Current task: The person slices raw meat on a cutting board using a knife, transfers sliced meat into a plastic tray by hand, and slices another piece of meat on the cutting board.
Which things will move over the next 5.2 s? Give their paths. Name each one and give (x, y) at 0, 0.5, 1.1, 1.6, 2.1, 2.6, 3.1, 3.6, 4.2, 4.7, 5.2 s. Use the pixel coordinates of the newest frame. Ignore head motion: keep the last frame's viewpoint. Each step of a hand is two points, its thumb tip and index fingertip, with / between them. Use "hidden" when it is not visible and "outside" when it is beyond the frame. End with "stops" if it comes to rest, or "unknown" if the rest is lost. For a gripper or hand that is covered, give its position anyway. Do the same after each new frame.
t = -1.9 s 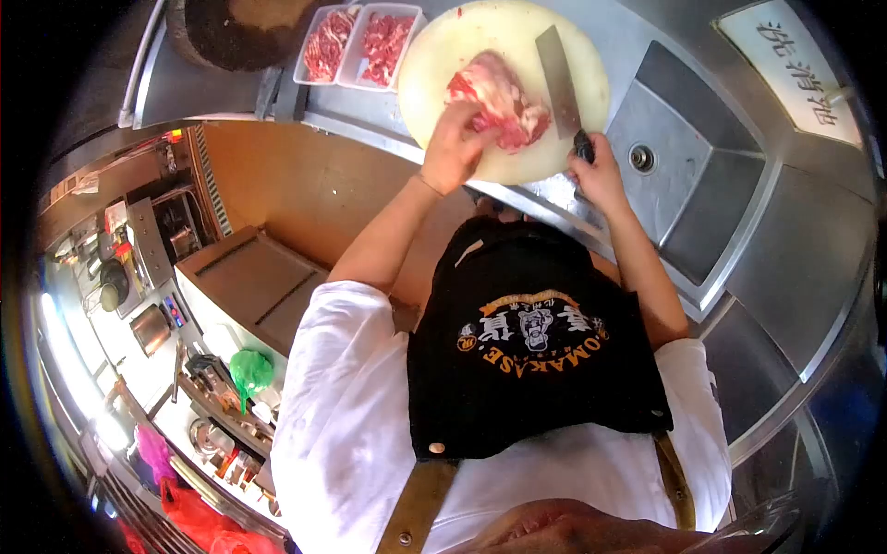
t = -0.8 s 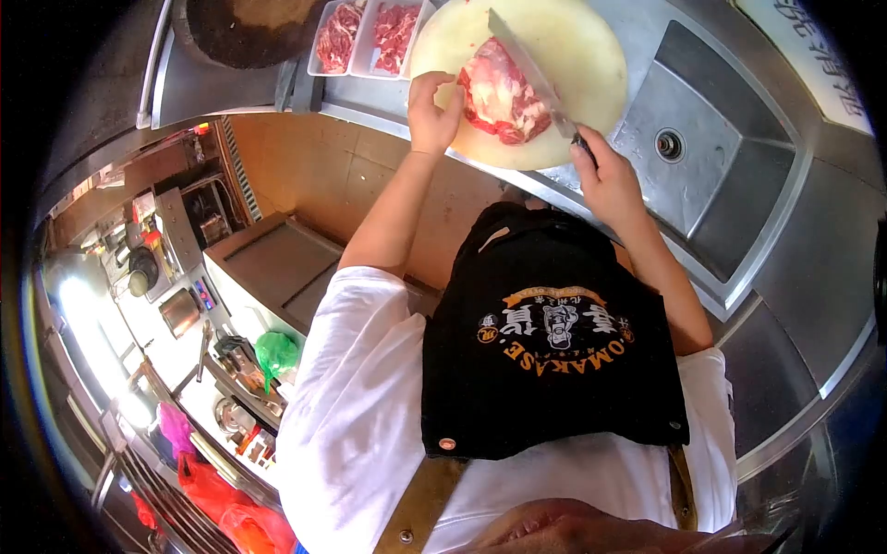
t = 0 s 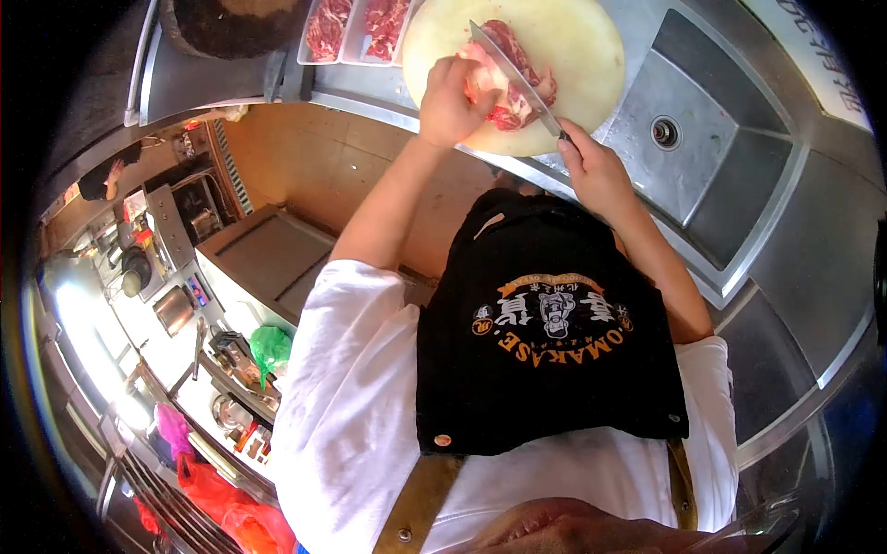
cleaver with black handle: (517, 78) (511, 83) (507, 73) (503, 69) (518, 83) (529, 99) (562, 114) (567, 110) (563, 80) (559, 89) (560, 88)
large chunk of raw marbled meat: (504, 80) (508, 83) (506, 79) (506, 80) (510, 82) (512, 84) (495, 94) (489, 94) (457, 106) (455, 91) (464, 102)
long strip of raw meat: hidden hidden hidden hidden hidden hidden (525, 56) (529, 44) (530, 29) stops
left hand: (495, 94)/(479, 66) (495, 86)/(498, 70) (494, 84)/(498, 70) (495, 86)/(499, 72) (497, 88)/(503, 76) (497, 89)/(501, 79) (504, 102)/(462, 94) (475, 109)/(478, 94) (427, 122)/(454, 101) (441, 116)/(458, 89) (441, 103)/(472, 81)
right hand: (560, 143)/(558, 120) (554, 148)/(552, 125) (550, 140)/(551, 129) (542, 126)/(549, 122) (551, 141)/(562, 139) (569, 170)/(578, 164) (612, 183)/(616, 182) (606, 167)/(613, 166) (604, 133)/(610, 122) (593, 145)/(598, 134) (594, 143)/(600, 129)

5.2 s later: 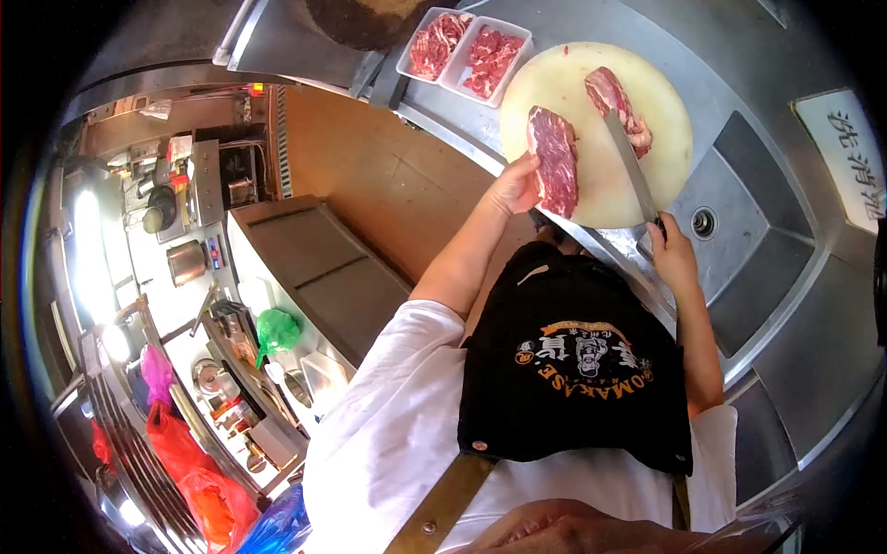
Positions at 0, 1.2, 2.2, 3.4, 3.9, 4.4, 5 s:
cleaver with black handle: (632, 169) (488, 45) (489, 42) (649, 154) (615, 160) (626, 147) (594, 163)
large chunk of raw marbled meat: (553, 161) (521, 128) (521, 128) (565, 153) (556, 150) (568, 144) (576, 140)
left hand: (534, 156)/(560, 143) (480, 114)/(475, 101) (486, 113)/(486, 108) (556, 167)/(547, 154) (550, 162)/(530, 123) (569, 169)/(555, 125) (576, 153)/(585, 138)
right hand: (650, 225)/(656, 213) (552, 42)/(526, 42) (537, 40)/(526, 38) (666, 230)/(661, 211) (629, 224)/(632, 206) (644, 209)/(647, 192) (632, 233)/(632, 212)

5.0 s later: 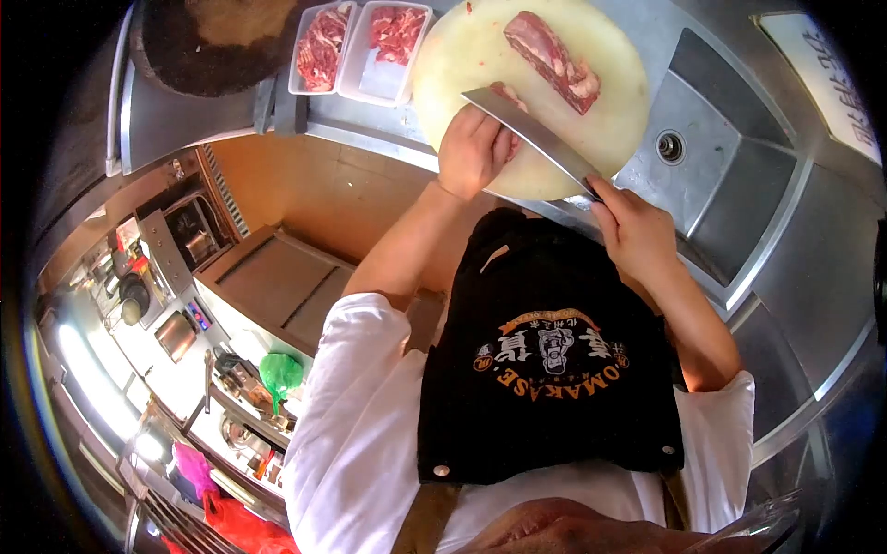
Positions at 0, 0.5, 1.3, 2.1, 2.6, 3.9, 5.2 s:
cleaver with black handle: (534, 136) (493, 100) (482, 70) (513, 114) (486, 71) (510, 102) (547, 139)
large chunk of raw marbled meat: (504, 116) (505, 117) (510, 122) (523, 137) stops
left hand: (509, 128)/(514, 108) (508, 130)/(516, 116) (507, 129)/(514, 113) (529, 144)/(534, 130) stops
right hand: (597, 208)/(592, 182) (558, 160)/(553, 138) (532, 110)/(525, 95) (570, 172)/(568, 149) (541, 115)/(537, 101) (563, 152)/(558, 132) (593, 198)/(588, 172)

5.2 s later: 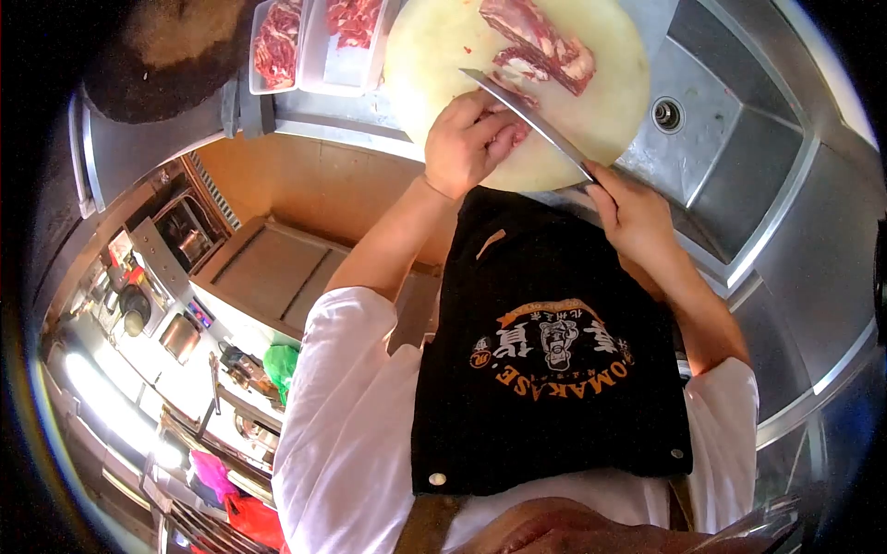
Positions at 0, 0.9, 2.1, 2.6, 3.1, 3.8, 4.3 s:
cleaver with black handle: (529, 120) (481, 98) (524, 138) (524, 127) (533, 143) (524, 122) (540, 168)
large chunk of raw marbled meat: (506, 122) (500, 129) (495, 129) (501, 130) (515, 147) (511, 143) (509, 154)
left hand: (512, 129)/(516, 118) (511, 131)/(509, 121) (508, 134)/(507, 118) (514, 132)/(511, 119) (520, 161)/(525, 144) (518, 159)/(515, 147) (522, 161)/(518, 144)
right hand: (583, 184)/(577, 155) (551, 161)/(546, 138) (594, 215)/(591, 182) (582, 185)/(579, 162) (592, 206)/(588, 178) (586, 181)/(584, 161) (609, 238)/(606, 209)

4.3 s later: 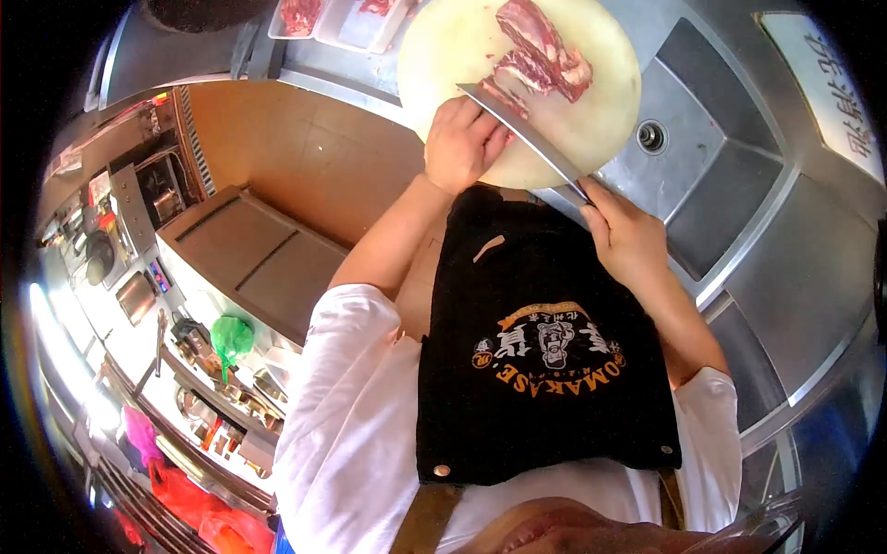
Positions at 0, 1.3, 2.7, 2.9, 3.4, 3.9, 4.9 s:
cleaver with black handle: (525, 133) (489, 44) (459, 55) (539, 121) (527, 132) (491, 98) (526, 117)
right hand: (585, 208)/(585, 180) (525, 90)/(524, 76) (513, 87)/(511, 79) (593, 180)/(589, 162) (589, 201)/(586, 176) (551, 152)/(547, 137) (582, 172)/(578, 151)

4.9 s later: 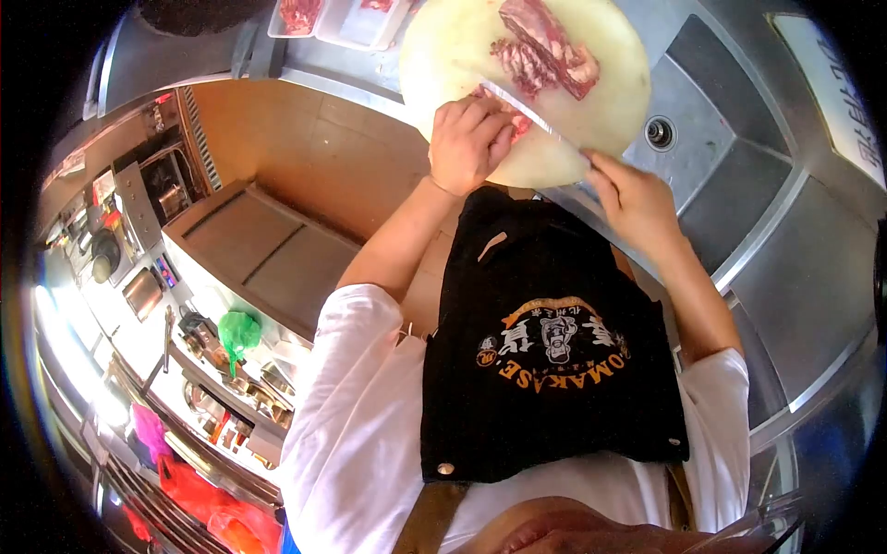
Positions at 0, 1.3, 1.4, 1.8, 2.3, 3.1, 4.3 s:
cleaver with black handle: (532, 118) (467, 80) (517, 109) (532, 121) (527, 124) (520, 114) (501, 108)
right hand: (589, 175)/(585, 153) (528, 119)/(527, 113) (574, 158)/(572, 145) (596, 180)/(592, 156) (584, 180)/(580, 159) (579, 162)/(574, 147) (565, 164)/(563, 150)

